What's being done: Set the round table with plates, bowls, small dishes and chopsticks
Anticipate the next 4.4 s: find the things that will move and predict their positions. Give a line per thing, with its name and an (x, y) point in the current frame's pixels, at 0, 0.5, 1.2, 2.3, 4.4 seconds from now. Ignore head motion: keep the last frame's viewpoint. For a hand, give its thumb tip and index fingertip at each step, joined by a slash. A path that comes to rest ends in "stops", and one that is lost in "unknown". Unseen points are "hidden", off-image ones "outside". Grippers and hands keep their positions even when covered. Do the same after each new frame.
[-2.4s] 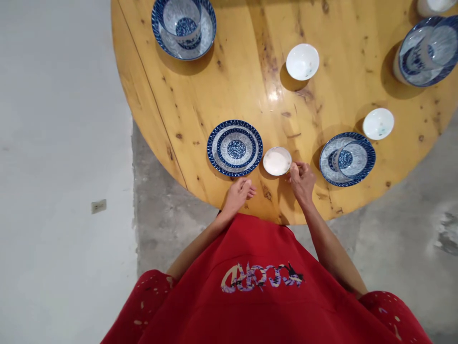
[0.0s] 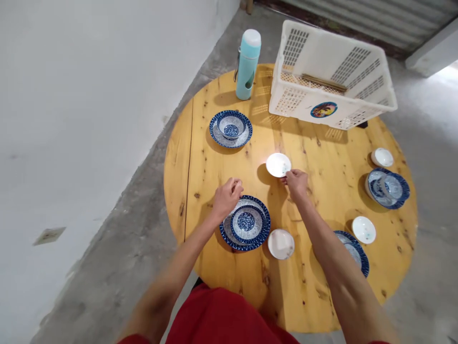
small white dish: (278, 164) (231, 164) (230, 163) (229, 158) (229, 158)
left hand: (241, 185)/(243, 187) (225, 170)/(226, 174) (221, 169)/(224, 171) (172, 203)/(176, 201) (171, 220)/(174, 217)
right hand: (285, 174)/(284, 173) (242, 171)/(240, 170) (240, 170)/(238, 168) (293, 203)/(294, 200) (275, 308)/(269, 296)

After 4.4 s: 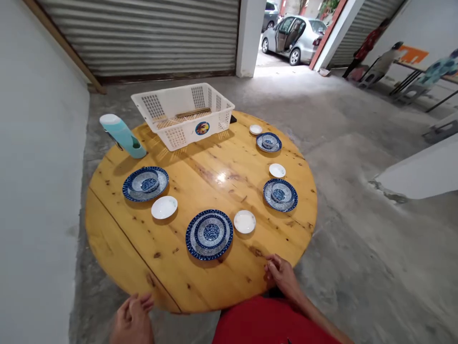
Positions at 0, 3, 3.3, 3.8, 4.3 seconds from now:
left hand: (142, 297)/(145, 292) (322, 132)/(323, 135) (313, 120)/(314, 123) (291, 111)/(292, 112) (281, 106)/(281, 108)

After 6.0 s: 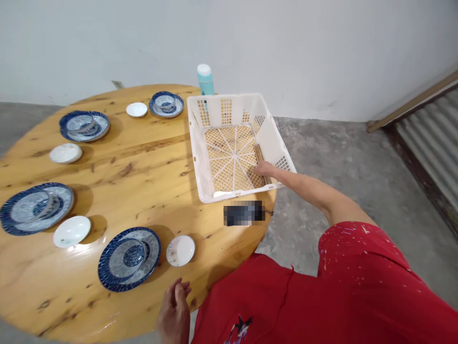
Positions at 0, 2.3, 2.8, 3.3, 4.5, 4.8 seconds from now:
bundle of wooden chopsticks: (262, 164) (248, 116) (207, 240) (218, 227) (181, 267) (170, 262)
left hand: (180, 285)/(182, 281) (174, 288)/(180, 278) (211, 254)/(211, 244) (228, 256)/(223, 249) (169, 293)/(178, 284) (157, 291)/(165, 288)
right hand: (253, 171)/(254, 170) (241, 136)/(242, 142) unknown

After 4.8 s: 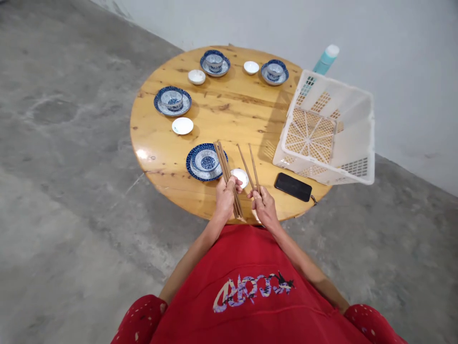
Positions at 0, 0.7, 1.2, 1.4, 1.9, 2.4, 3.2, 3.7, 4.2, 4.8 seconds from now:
bundle of wooden chopsticks: (228, 179) (229, 172) (231, 167) (231, 157) (225, 149) (232, 164) (220, 166) (224, 187) (217, 187) (206, 187)
pair of wooden chopsticks: (252, 179) (247, 185) (248, 185) (248, 181) (241, 172) (240, 186) (240, 179) (237, 181) stops
left hand: (238, 176)/(237, 180) (246, 169)/(244, 174) (249, 165)/(248, 171) (249, 162)/(246, 165) (241, 153)/(235, 162) (240, 169)/(239, 173) (225, 176)/(226, 180) (227, 195)/(223, 202) unknown
right hand: (254, 191)/(251, 196) (247, 197)/(244, 203) (247, 194)/(244, 199) (248, 191)/(242, 196) (245, 185)/(246, 190) (237, 193)/(240, 197) (238, 183)/(238, 187) (236, 184)/(235, 190) (239, 182)/(239, 190) (215, 215)/(217, 216)

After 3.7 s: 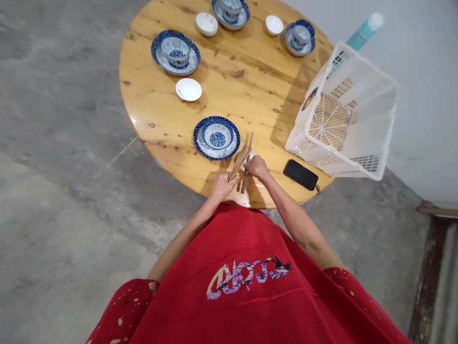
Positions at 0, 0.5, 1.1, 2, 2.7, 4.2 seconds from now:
bundle of wooden chopsticks: (236, 168) (230, 168) (221, 167) (228, 229) (144, 228) (70, 122)
right hand: (246, 166)/(245, 172) (250, 165)/(250, 173) (230, 197)/(229, 198) (240, 247)/(242, 244) (169, 242)/(173, 244) (149, 124)/(149, 127)

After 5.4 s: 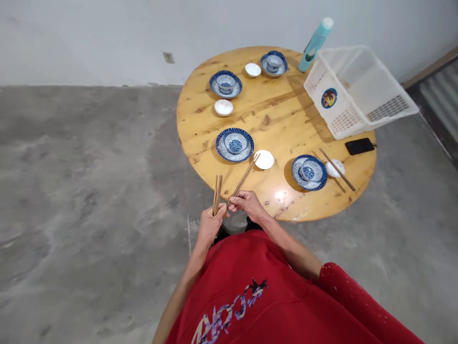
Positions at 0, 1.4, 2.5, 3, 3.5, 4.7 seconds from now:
bundle of wooden chopsticks: (216, 203) (241, 183) (245, 183) (244, 182) (243, 181) (233, 173)
pair of wooden chopsticks: (242, 182) (261, 159) (262, 159) (262, 158) (263, 160) (266, 149)
left hand: (229, 205)/(229, 210) (250, 184)/(249, 189) (254, 185)/(252, 191) (254, 182)/(250, 192) (251, 182)/(247, 192) (241, 165)/(244, 178)
right hand: (229, 199)/(231, 201) (249, 172)/(252, 176) (251, 170)/(255, 177) (251, 170)/(256, 177) (254, 171)/(258, 176) (236, 157)/(240, 169)

